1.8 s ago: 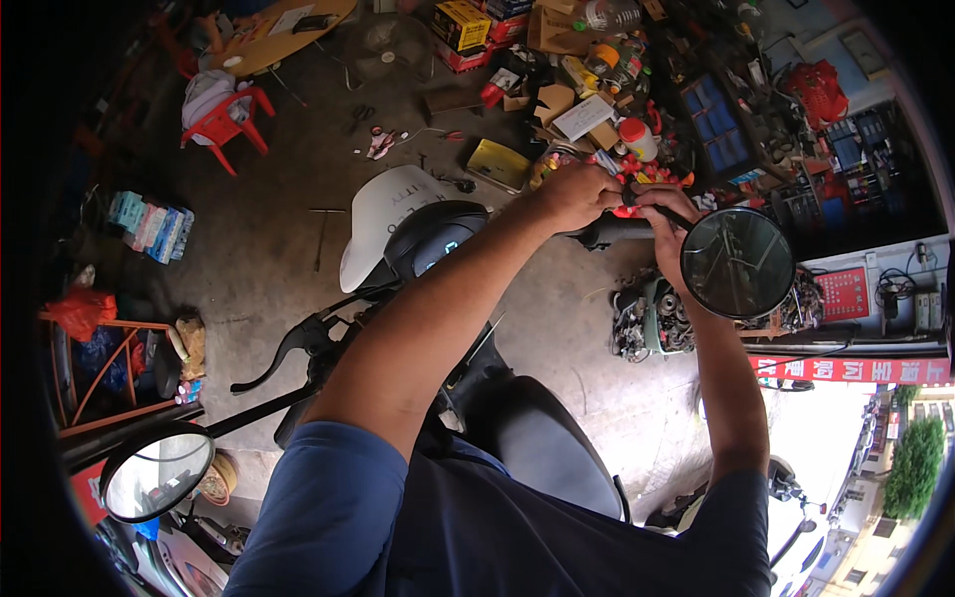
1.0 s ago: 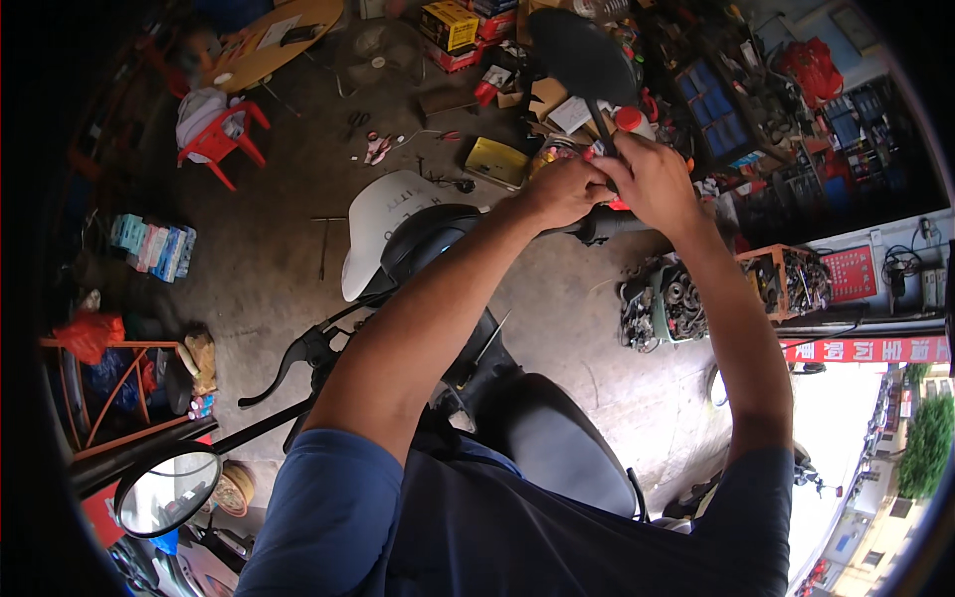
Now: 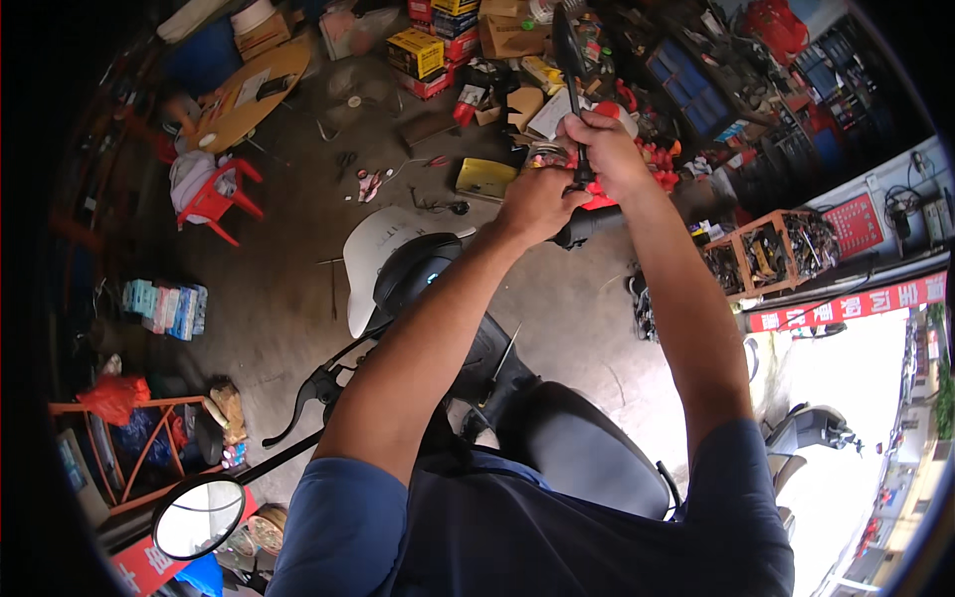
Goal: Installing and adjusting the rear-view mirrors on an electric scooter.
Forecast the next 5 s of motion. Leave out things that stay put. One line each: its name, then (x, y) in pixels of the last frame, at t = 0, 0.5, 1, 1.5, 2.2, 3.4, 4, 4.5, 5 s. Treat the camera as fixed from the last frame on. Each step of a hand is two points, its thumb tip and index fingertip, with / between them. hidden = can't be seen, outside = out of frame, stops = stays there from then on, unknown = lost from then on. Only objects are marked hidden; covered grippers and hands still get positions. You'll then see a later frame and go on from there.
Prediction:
round black rear-view mirror with stem: (566, 45) (555, 47) (453, 122) (549, 195) (703, 190) (714, 303) (664, 278) (671, 255) (683, 251)
left hand: (586, 198)/(578, 187) (579, 197)/(571, 186) (563, 188)/(564, 167) (581, 193)/(577, 179) (576, 188)/(571, 178) (636, 327)/(623, 334) (638, 360)/(618, 356) (630, 375)/(607, 367) (630, 381)/(608, 368)
right hand: (566, 117)/(558, 129) (557, 109)/(543, 104) (528, 172)/(520, 157) (579, 207)/(574, 190) (651, 174)/(635, 164) (681, 292)/(672, 278) (642, 282)/(628, 267) (651, 281)/(635, 261) (666, 288)/(658, 270)

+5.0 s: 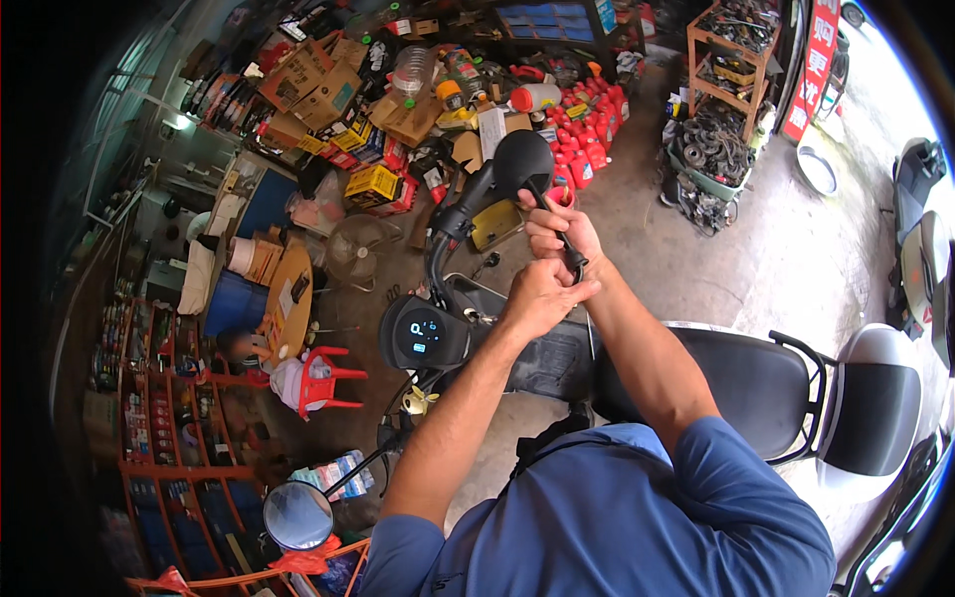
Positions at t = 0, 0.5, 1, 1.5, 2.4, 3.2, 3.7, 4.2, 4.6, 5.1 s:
round black rear-view mirror with stem: (524, 163) (590, 130) (549, 95) (554, 101) (531, 100) (496, 98) (500, 93) (516, 124) (493, 190) (389, 221)
left hand: (594, 288)/(566, 292) (510, 235)/(501, 239) (458, 214)/(452, 225) (449, 215)/(451, 218) (454, 231)/(452, 228) (444, 211)/(439, 208) (448, 202)/(443, 201) stops
right hand: (552, 195)/(525, 194) (538, 173)/(530, 181) (486, 151)/(485, 154) (495, 150)/(497, 152) (516, 148)/(522, 151) (441, 163)/(445, 164) (444, 158)/(449, 159) (449, 185)/(438, 177) (447, 201)/(435, 198) (424, 203)/(408, 203)

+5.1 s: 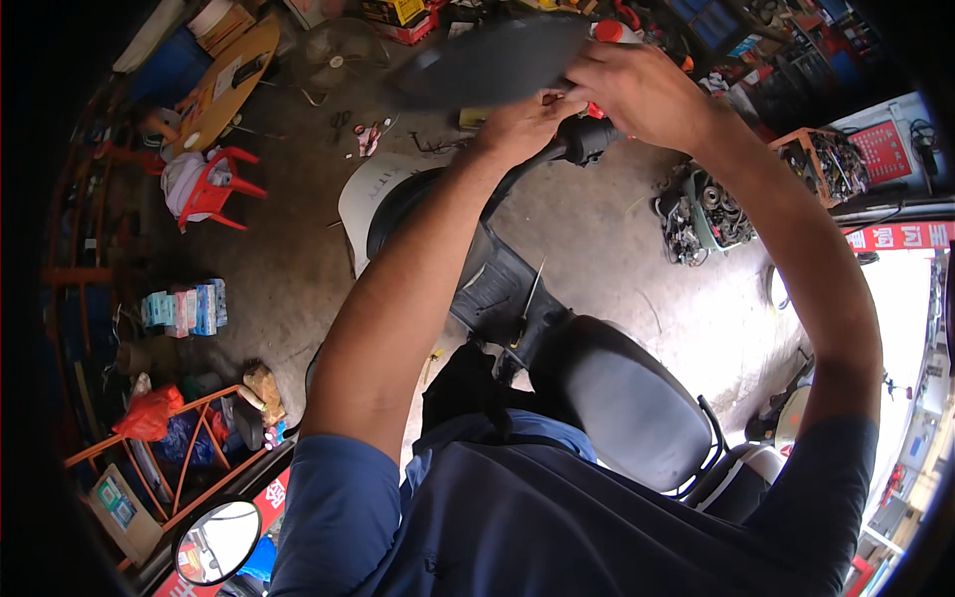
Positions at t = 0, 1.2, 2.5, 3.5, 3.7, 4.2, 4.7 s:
round black rear-view mirror with stem: (492, 63) (599, 20) (664, 128) outside outside outside outside
right hand: (586, 92)/(567, 74) (586, 41)/(584, 43) (614, 120)/(603, 97) (552, 69)/(566, 49) (548, 61)/(571, 49) (524, 13)/(494, 41) (524, 5)/(511, 32)

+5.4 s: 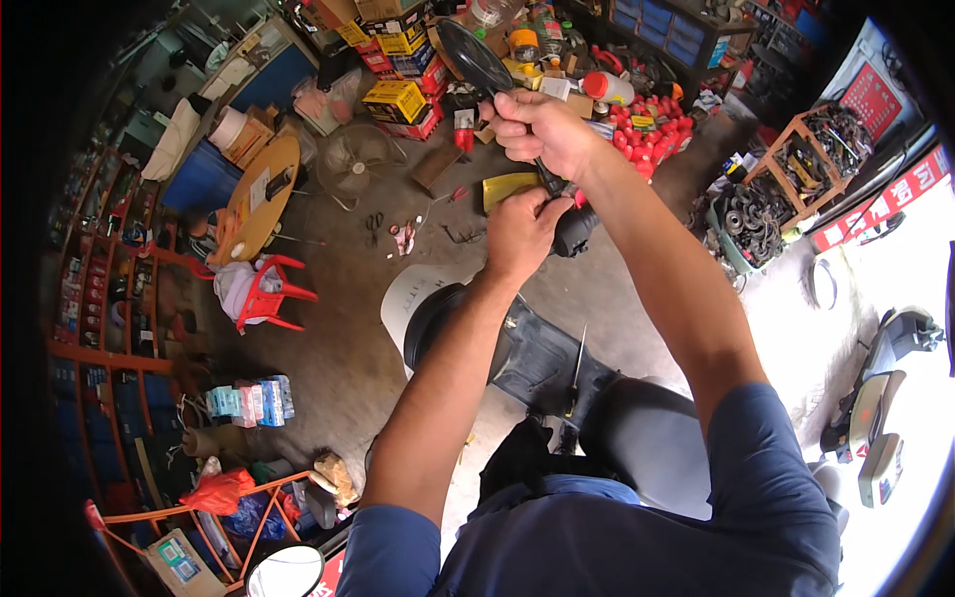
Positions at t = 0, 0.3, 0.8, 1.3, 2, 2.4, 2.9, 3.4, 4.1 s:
round black rear-view mirror with stem: (475, 58) (517, 42) (593, 44) (620, 51) (627, 54) (652, 65) stops
left hand: (564, 200)/(556, 201) (568, 200)/(563, 199) (564, 199)/(555, 198) (562, 195)/(547, 198) (556, 193)/(542, 192) (559, 193)/(546, 191) (505, 174)/(522, 167) (595, 432)/(621, 427) (369, 500)/(354, 486)
right hand: (497, 92)/(485, 114) (517, 87)/(507, 104) (575, 83)/(557, 89) (579, 87)/(565, 91) (579, 87)/(562, 90) (591, 92)/(576, 92) (593, 126)/(575, 129) (634, 253)/(623, 252) (487, 432)/(481, 430)

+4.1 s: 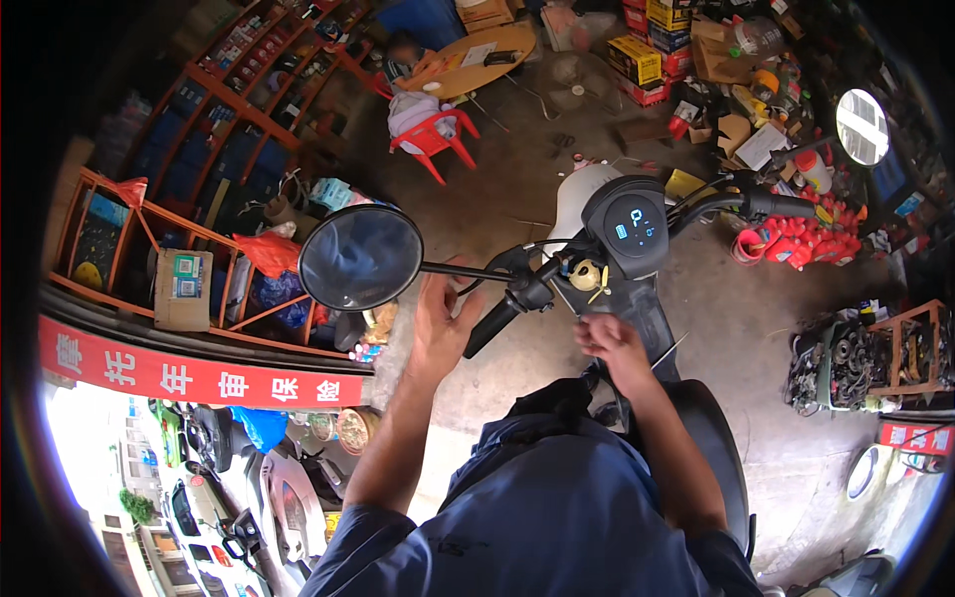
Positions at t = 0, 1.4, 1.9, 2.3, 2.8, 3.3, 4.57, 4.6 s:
round black rear-view mirror with stem: (361, 257) (353, 213) (353, 224) (353, 223) (352, 226) (351, 237) stops
left hand: (469, 291)/(466, 270) (434, 216)/(452, 239) (377, 256)/(382, 236) (295, 215)/(325, 232) (292, 224)/(320, 222) (425, 263)/(429, 264) (712, 163)/(714, 163) (714, 158)/(715, 158)
right hand: (598, 322)/(588, 322) (534, 274)/(531, 266) (545, 279)/(536, 275) (544, 278)/(537, 276) (545, 279)/(535, 275) (549, 284)/(534, 281) (824, 176)/(826, 162) (822, 171)/(823, 155)

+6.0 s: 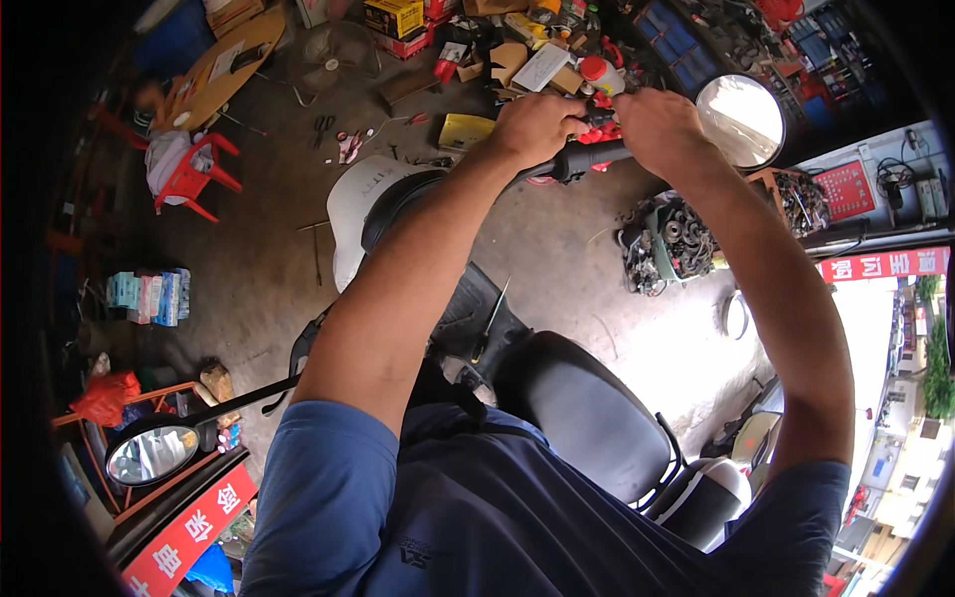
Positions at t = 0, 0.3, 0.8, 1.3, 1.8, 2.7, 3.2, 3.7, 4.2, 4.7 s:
round black rear-view mirror with stem: (739, 122) (729, 112) (718, 106) (714, 124) (713, 135) (648, 176) (586, 154) (499, 45) (498, 26) (519, 23)
left hand: (588, 128)/(579, 119) (572, 124)/(565, 115) (581, 124)/(569, 111) (569, 120)/(565, 110) (571, 120)/(568, 113) (578, 133)/(575, 127) (560, 138)/(561, 132) (575, 144)/(576, 143) (587, 142)/(585, 151) (588, 144)/(587, 160)
right hand: (634, 122)/(628, 112) (604, 139)/(603, 130) (634, 94)/(624, 84) (627, 103)/(619, 92) (619, 116)/(610, 108) (602, 168)/(603, 139) (597, 169)/(595, 148) (556, 120)/(570, 109) (540, 71)/(532, 99) (548, 66)/(529, 85)

